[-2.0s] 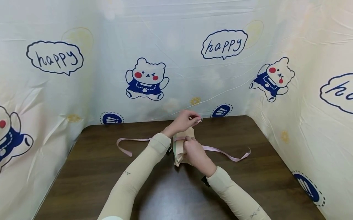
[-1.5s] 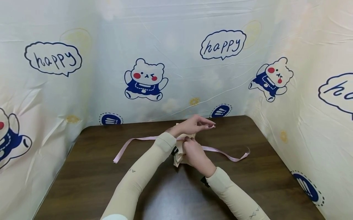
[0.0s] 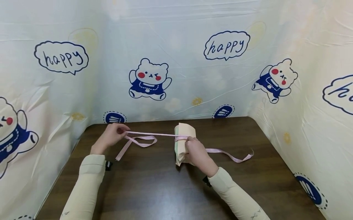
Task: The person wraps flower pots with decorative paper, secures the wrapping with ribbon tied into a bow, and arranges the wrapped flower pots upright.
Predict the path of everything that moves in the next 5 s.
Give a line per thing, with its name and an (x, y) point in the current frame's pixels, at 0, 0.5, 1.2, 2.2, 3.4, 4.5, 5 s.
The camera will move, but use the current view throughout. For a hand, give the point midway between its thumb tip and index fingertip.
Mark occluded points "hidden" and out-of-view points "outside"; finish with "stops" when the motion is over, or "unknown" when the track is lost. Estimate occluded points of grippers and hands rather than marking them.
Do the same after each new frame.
pink ribbon: (181, 137) (181, 137) (186, 137) (188, 138) (190, 135) (190, 139) (190, 138)
right hand: (181, 153) (181, 154) (181, 153) (188, 141) (191, 134) (189, 144) (191, 142)

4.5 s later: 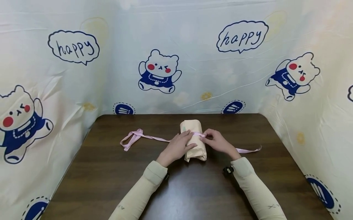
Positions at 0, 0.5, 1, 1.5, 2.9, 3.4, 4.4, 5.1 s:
left hand: (190, 139) (190, 139) (190, 139) (190, 139) (181, 135) (179, 145) (178, 148) (174, 144)
right hand: (196, 140) (199, 137) (200, 136) (220, 139) (200, 140) (202, 137) (204, 142) (200, 141)

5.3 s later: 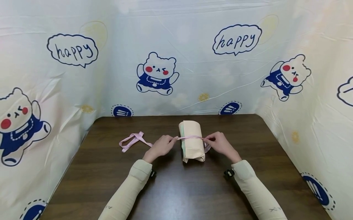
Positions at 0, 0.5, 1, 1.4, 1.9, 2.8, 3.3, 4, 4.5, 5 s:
pink ribbon: (191, 137) (191, 138) (193, 137) (192, 137) (192, 137) (196, 136) (195, 128) (193, 129) (193, 133) (195, 132)
left hand: (169, 144) (166, 146) (167, 142) (172, 125) (184, 124) (187, 125) (187, 125) (190, 125) (187, 129) (191, 128)
right hand: (198, 142) (200, 143) (201, 144) (200, 145) (201, 144) (198, 137) (195, 126) (186, 132) (193, 139) (189, 133)

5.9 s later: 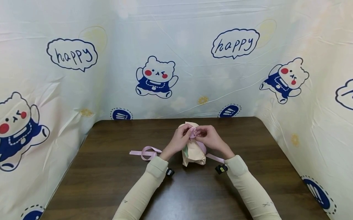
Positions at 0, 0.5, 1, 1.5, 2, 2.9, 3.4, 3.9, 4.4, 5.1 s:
left hand: (189, 130) (188, 131) (188, 131) (187, 130) (181, 129) (172, 131) (173, 136) (170, 143) (167, 146) (168, 148)
right hand: (189, 135) (192, 134) (191, 138) (193, 137) (196, 135) (203, 132) (207, 138) (208, 142) (208, 141) (206, 144)

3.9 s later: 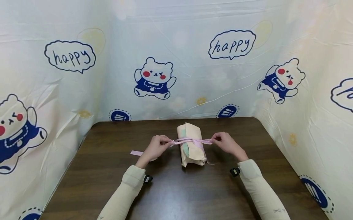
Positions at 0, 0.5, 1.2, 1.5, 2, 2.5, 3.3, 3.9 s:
flower pot wrapped in beige paper: (191, 145) (190, 145) (191, 145) (191, 144) (190, 144) (187, 140) (182, 138) (183, 141)
pink ribbon: (190, 140) (189, 140) (189, 140) (190, 140) (188, 140) (187, 141) (182, 148) (182, 153)
left hand: (168, 144) (166, 146) (167, 149) (174, 148) (180, 144) (178, 144) (173, 144) (174, 147)
right hand: (206, 142) (207, 142) (205, 144) (198, 144) (193, 149) (187, 147) (180, 145) (182, 152)

